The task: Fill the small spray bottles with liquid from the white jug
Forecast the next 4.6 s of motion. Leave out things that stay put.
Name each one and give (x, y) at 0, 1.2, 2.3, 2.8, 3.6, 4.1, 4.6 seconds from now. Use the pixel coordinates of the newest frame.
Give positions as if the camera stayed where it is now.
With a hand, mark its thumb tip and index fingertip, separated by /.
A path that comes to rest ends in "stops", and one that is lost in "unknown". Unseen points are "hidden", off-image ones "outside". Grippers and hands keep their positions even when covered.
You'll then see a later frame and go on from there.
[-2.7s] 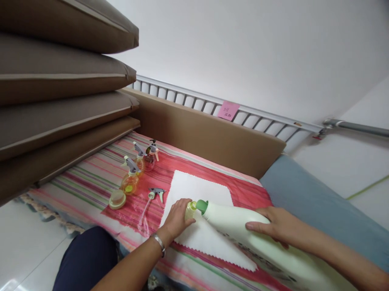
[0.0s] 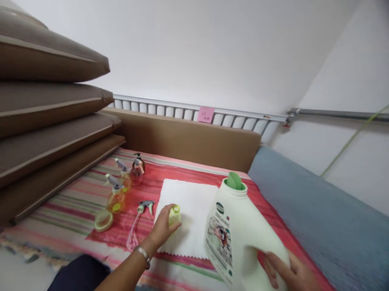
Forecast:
white jug with green spout: (242, 241) (230, 235) (234, 230) (233, 227) stops
right hand: (261, 245)/(268, 265) (219, 220)/(229, 227) (218, 216)/(228, 220) (218, 214)/(226, 216) stops

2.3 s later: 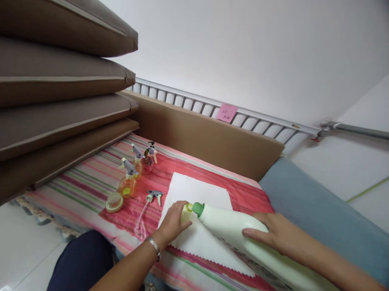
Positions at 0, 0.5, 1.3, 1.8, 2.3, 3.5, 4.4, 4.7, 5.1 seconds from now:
white jug with green spout: (260, 247) (260, 243) (264, 243) (265, 243) (265, 244) (267, 244) stops
right hand: (242, 227)/(251, 233) (243, 224)/(249, 228) stops

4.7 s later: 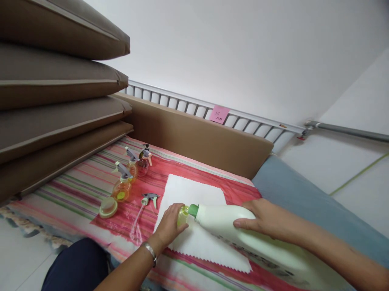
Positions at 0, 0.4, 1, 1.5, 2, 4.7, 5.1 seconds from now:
white jug with green spout: (260, 239) (260, 239) (260, 239) (260, 240) (260, 240) (237, 220) (237, 220)
yellow-green spray bottle body: (182, 217) (182, 217) (182, 216) (182, 216) (182, 216) (174, 230) (170, 225)
grey trigger spray head with tube: (149, 199) (149, 199) (149, 199) (149, 199) (149, 199) (174, 182) (223, 194)
left hand: (186, 225)/(186, 207) (186, 225)/(186, 207) (186, 225)/(186, 207) (186, 225)/(186, 206) (186, 225)/(186, 206) (172, 243)/(172, 217) (171, 237)/(171, 211)
right hand: (236, 221)/(243, 222) (237, 222)/(243, 223) (237, 220)/(243, 221) (237, 221)/(243, 221) (237, 222)/(244, 224) (176, 185)/(173, 180) (219, 193)/(217, 184)

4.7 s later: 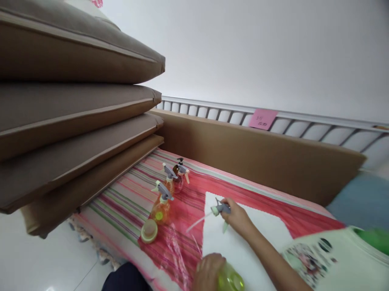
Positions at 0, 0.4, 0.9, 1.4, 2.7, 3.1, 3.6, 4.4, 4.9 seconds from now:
yellow-green spray bottle body: (230, 279) (225, 272) (227, 276) (227, 276) (225, 276) (226, 278) (224, 274) (226, 275) (224, 278)
grey trigger spray head with tube: (222, 209) (346, 264) (314, 271) (253, 271) (247, 271) (240, 268) (241, 256) (245, 261) (245, 260)
left hand: outside/(224, 258) outside/(222, 250) outside/(225, 252) stops
right hand: (223, 213)/(218, 204) (325, 255)/(309, 231) (301, 265)/(284, 238) (255, 272)/(240, 251) (241, 276)/(231, 243) (238, 271)/(230, 245) (238, 274)/(233, 248) (235, 270)/(231, 249) (233, 267)/(229, 247)

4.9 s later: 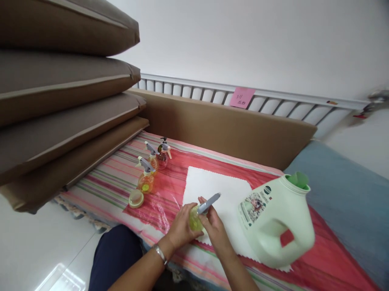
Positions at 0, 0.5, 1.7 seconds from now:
grey trigger spray head with tube: (208, 204) (209, 202) (199, 208)
right hand: (199, 210)/(199, 199) (216, 226)/(217, 216) (200, 216)/(189, 191)

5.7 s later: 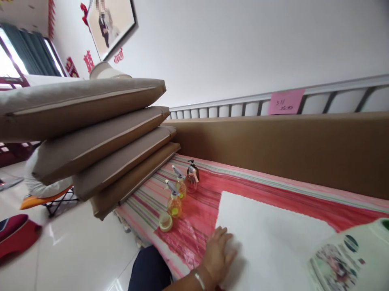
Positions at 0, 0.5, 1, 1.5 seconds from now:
yellow spray bottle with grey trigger: (174, 200) (185, 215) (212, 247) outside

